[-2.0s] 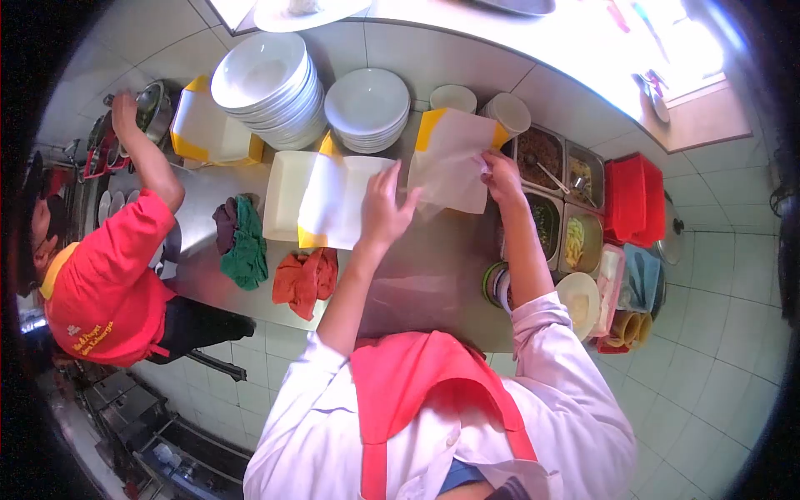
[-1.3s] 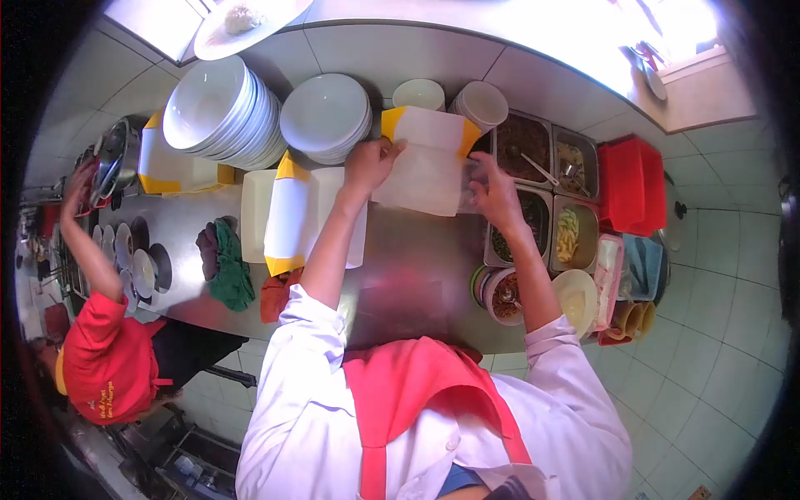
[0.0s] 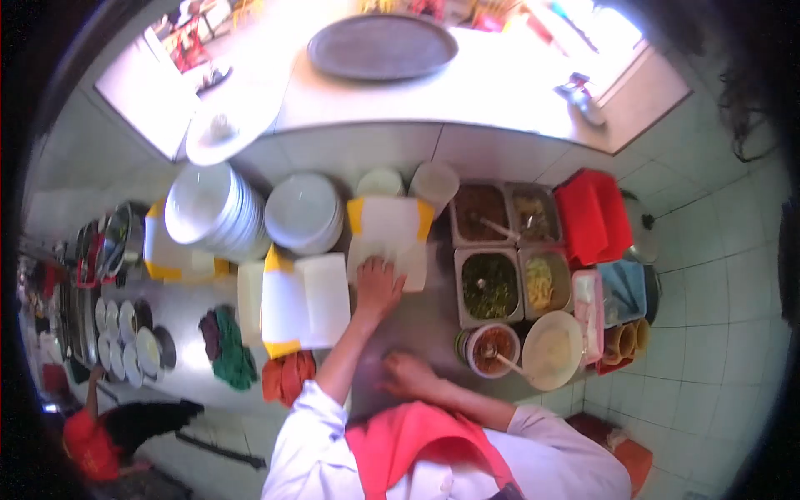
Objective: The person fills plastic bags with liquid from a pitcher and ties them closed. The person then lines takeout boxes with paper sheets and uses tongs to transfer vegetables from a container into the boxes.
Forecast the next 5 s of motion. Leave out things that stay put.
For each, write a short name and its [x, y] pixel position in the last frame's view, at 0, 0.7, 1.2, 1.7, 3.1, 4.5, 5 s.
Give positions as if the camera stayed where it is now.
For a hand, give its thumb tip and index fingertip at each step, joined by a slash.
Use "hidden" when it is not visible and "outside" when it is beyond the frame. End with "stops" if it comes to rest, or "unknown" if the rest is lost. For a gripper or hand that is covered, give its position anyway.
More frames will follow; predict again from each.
clear plastic liner sheet: hidden [370, 363] [371, 361] [357, 327] [327, 302] hidden hidden
left hand: [402, 274]/[389, 262] [349, 362]/[353, 366] [343, 367]/[349, 369] [311, 350]/[319, 354] [334, 312]/[330, 301] [601, 291]/[608, 285] [597, 284]/[597, 281]
right hand: [385, 381]/[388, 366] [370, 338]/[370, 311] [355, 329]/[369, 311] [355, 295]/[362, 264] [383, 282]/[383, 271] [604, 294]/[606, 291] [606, 300]/[611, 294]

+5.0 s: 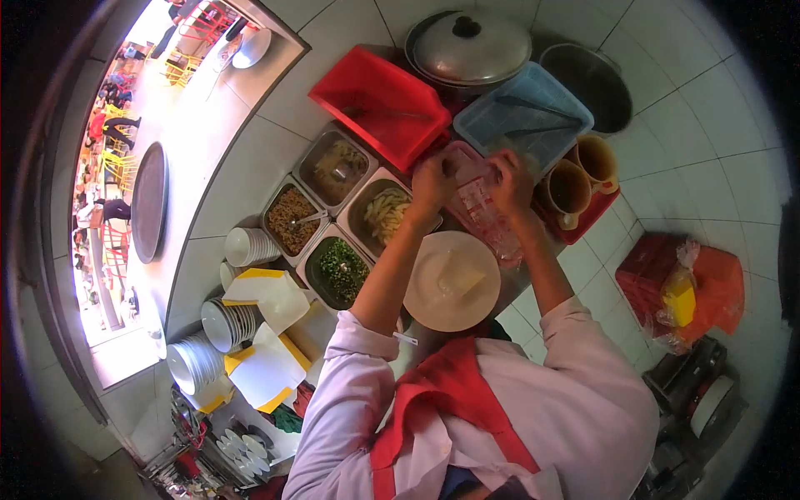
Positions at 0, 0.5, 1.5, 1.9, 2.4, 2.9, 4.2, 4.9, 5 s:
clear plastic liner sheet: hidden [475, 178] [446, 190] [307, 331] [272, 427] [259, 414] [265, 375] [254, 391] [254, 391]
red-orange cloth: [302, 399] [302, 399] [302, 399] [302, 399] [302, 399] [302, 399] [207, 353] [216, 325] [216, 325]
left hand: [456, 165]/[454, 159] [468, 169]/[466, 151] [415, 144]/[408, 143] [298, 336]/[264, 302] [251, 430]/[241, 424] [239, 406]/[228, 404] [275, 379]/[263, 368] [243, 393]/[236, 391] [237, 402]/[232, 399]
right hand: [491, 167]/[489, 156] [487, 170]/[487, 159] [483, 224]/[480, 209] [343, 317]/[330, 278] [258, 405]/[249, 392] [236, 414]/[228, 406] [180, 381]/[175, 369] [287, 375]/[284, 367] [285, 378]/[282, 369]

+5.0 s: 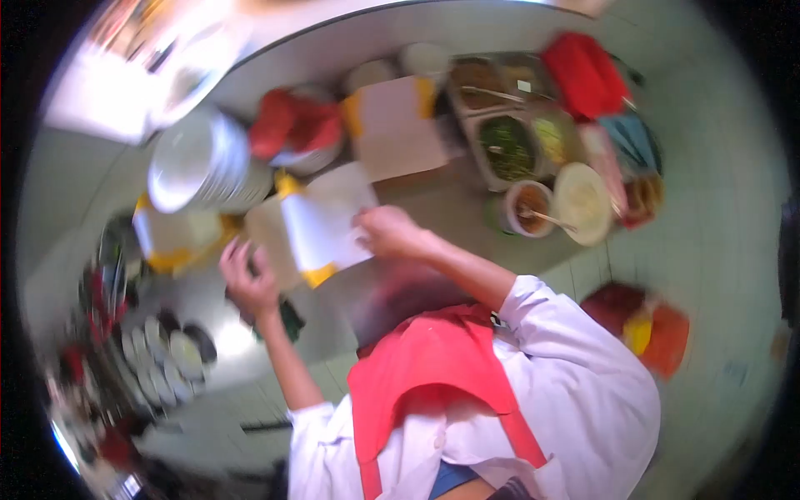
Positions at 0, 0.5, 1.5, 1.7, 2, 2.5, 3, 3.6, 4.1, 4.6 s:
small tied plastic bag of broth: hidden [628, 162] [431, 132] [388, 143] [370, 148] [371, 156] stops
small tied plastic bag of broth: [585, 203] [585, 203] [585, 203] [585, 203] [585, 203] [585, 203] [582, 204] [421, 180] [364, 238] [371, 245]
left hand: [258, 246]/[249, 239] [266, 267]/[256, 260] [368, 276]/[361, 272] [365, 298]/[359, 295] [371, 297]/[366, 293] [421, 252]/[419, 248] [459, 238]/[460, 234] [386, 266]/[366, 257] [381, 266]/[362, 256] [381, 266]/[369, 263]
right hand: [363, 235]/[360, 223] [625, 156]/[626, 152] [451, 112]/[450, 111] [395, 125]/[394, 126] [370, 140]/[368, 134] [620, 190]/[627, 185] [591, 207]/[591, 202] [450, 167]/[439, 165] [361, 226]/[354, 232] [536, 153]/[535, 145]

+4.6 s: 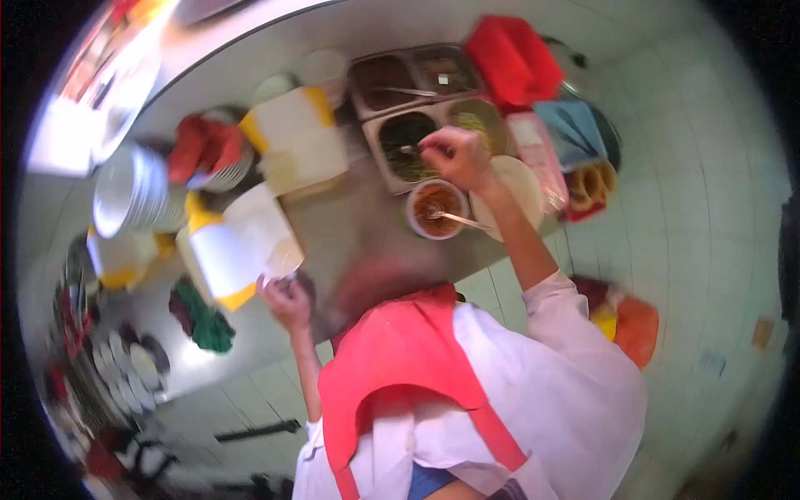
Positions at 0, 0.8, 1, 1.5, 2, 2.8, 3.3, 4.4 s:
white and yellow takeout box: [190, 262] [190, 262] [190, 262] [190, 262] [204, 260] [219, 260] [205, 276] [205, 276]
small tied plastic bag of broth: hidden hidden hidden [562, 122] [150, 231] [200, 245] [197, 246] hidden
left hand: [290, 278]/[278, 275] [312, 284]/[301, 279] [296, 295]/[287, 293] [248, 321]/[233, 321] [234, 297]/[226, 285] [238, 301]/[236, 294] [235, 310]/[209, 308] [270, 331]/[258, 346]
right hand: [431, 150]/[431, 142] [558, 147]/[560, 148] [560, 145]/[563, 149] [566, 107]/[574, 104] [159, 171]/[156, 168] [195, 221]/[196, 216] [286, 164]/[286, 146] [577, 140]/[577, 124]

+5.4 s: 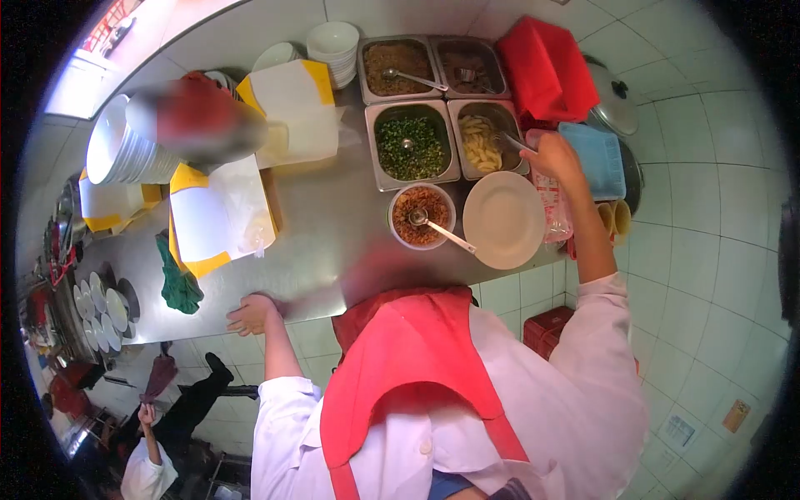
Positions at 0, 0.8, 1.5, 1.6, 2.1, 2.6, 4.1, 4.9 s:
metal tongs: [519, 146] [508, 129] [236, 212] [258, 182] [498, 119] [508, 133] [472, 122] [478, 102]
right hand: [522, 153]/[539, 150] [519, 140]/[528, 139] [255, 207]/[263, 187] [281, 183]/[289, 164] [512, 128]/[529, 123] [522, 142]/[533, 134] [486, 138]/[492, 129] [489, 112]/[507, 98]

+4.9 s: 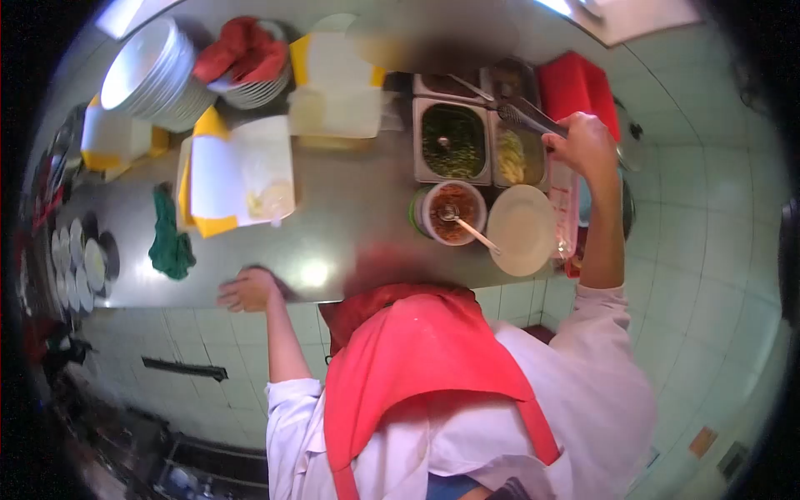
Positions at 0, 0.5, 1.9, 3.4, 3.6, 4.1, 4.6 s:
metal tongs: [531, 119] [522, 145] [460, 83] [349, 117] [346, 118] [357, 105] [349, 93]
right hand: [541, 130]/[557, 121] [542, 157]/[551, 150] [498, 100]/[499, 95] [372, 113]/[374, 100] [367, 114]/[369, 103] [378, 102]/[381, 92] [377, 90]/[380, 83]

